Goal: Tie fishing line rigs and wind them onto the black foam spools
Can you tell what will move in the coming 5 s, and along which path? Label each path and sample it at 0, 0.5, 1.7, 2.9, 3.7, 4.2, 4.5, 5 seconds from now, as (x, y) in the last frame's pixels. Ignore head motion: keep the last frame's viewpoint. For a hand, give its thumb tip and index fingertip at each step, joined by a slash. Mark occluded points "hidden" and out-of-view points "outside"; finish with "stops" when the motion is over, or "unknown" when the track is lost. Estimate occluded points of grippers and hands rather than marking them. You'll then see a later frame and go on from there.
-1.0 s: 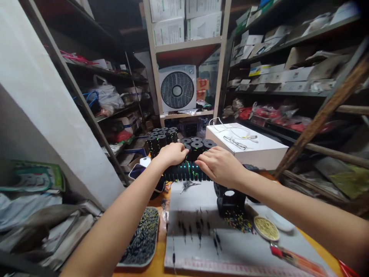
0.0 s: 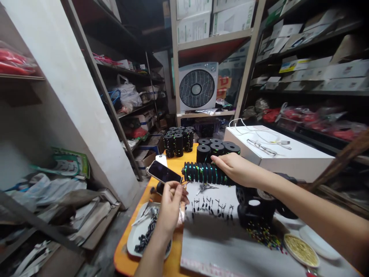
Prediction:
bunch of fishing line rigs with sinkers: (209, 208) (210, 206) (212, 195) (211, 191) (211, 188) (211, 187) (209, 186) (195, 184)
left hand: (181, 183)/(181, 185) (189, 195)/(192, 201) (198, 156)/(203, 156) (196, 160)/(205, 161) (196, 164)/(200, 167) (193, 157)/(200, 158) (179, 165)/(188, 166) (183, 166)/(187, 163)
right hand: (210, 157)/(226, 171) (208, 157)/(228, 167) (229, 158)/(221, 157) (210, 159)/(218, 169) (266, 163)/(255, 160) (244, 175)/(234, 164) (244, 176)/(234, 165) (192, 164)/(193, 166)

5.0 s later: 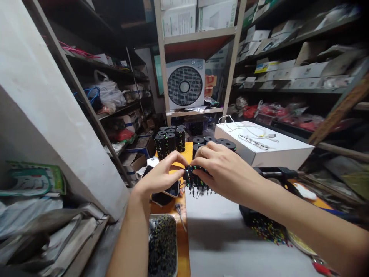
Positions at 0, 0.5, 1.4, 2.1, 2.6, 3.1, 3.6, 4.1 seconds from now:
bunch of fishing line rigs with sinkers: (202, 191) (196, 192) (198, 191) (213, 190) (215, 190) (216, 190) stops
left hand: (185, 171)/(190, 168) (183, 171)/(188, 169) (184, 175)/(187, 169) (187, 175)/(189, 169) (190, 178)/(188, 169) (190, 184)/(192, 170) (192, 185)/(192, 168) (189, 184)/(191, 168)
right hand: (196, 168)/(196, 170) (198, 179)/(188, 180) (209, 191)/(202, 189) (187, 193)/(180, 200) (194, 201)/(190, 213) (200, 209)/(194, 213) (257, 186)/(252, 175) (256, 186)/(253, 184)

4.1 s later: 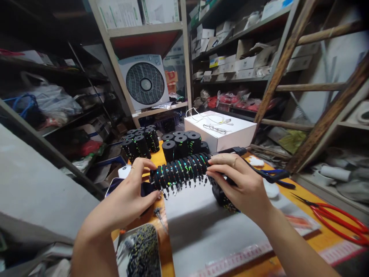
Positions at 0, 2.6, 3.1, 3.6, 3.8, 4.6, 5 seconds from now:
left hand: (156, 189)/(156, 171) (163, 188)/(166, 160) unknown
right hand: (214, 172)/(210, 172) (277, 208)/(265, 202) (252, 209)/(249, 210) (246, 207)/(243, 210) (251, 208)/(246, 208) (198, 152)/(194, 154) (178, 167)/(173, 171)

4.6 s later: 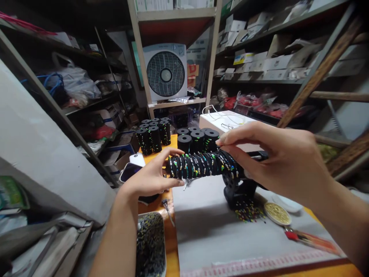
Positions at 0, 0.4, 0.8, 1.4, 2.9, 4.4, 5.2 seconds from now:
black foam spool with beaded lines: (202, 165) (200, 166) (191, 167) (192, 167) (194, 166) (200, 166) (199, 166)
right hand: (230, 147)/(227, 148) (204, 159)/(198, 162) (195, 163)/(187, 170) (201, 170)/(191, 179) (194, 187)/(187, 188) (252, 220)/(253, 221) (222, 190)/(220, 191)

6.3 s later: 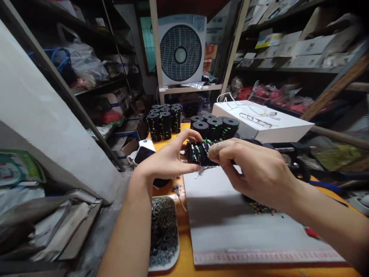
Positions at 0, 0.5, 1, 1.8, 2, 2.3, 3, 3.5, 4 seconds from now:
black foam spool with beaded lines: (219, 152) (218, 152) (219, 153) (226, 152) (226, 152) (231, 150) stops
left hand: (203, 169)/(204, 145) (202, 169)/(202, 146) (202, 169)/(202, 146) (202, 173)/(211, 143) (216, 172)/(213, 144) (222, 163)/(220, 138) (237, 163)/(236, 140) (236, 164)/(236, 141) (233, 164)/(236, 141)
right hand: (224, 159)/(221, 169) (220, 165)/(214, 175) (218, 175)/(209, 174) (279, 218)/(263, 213) (286, 217)/(284, 220) (273, 211)/(275, 215) (271, 157)/(277, 153) (260, 152)/(263, 152) (260, 158)/(268, 165)

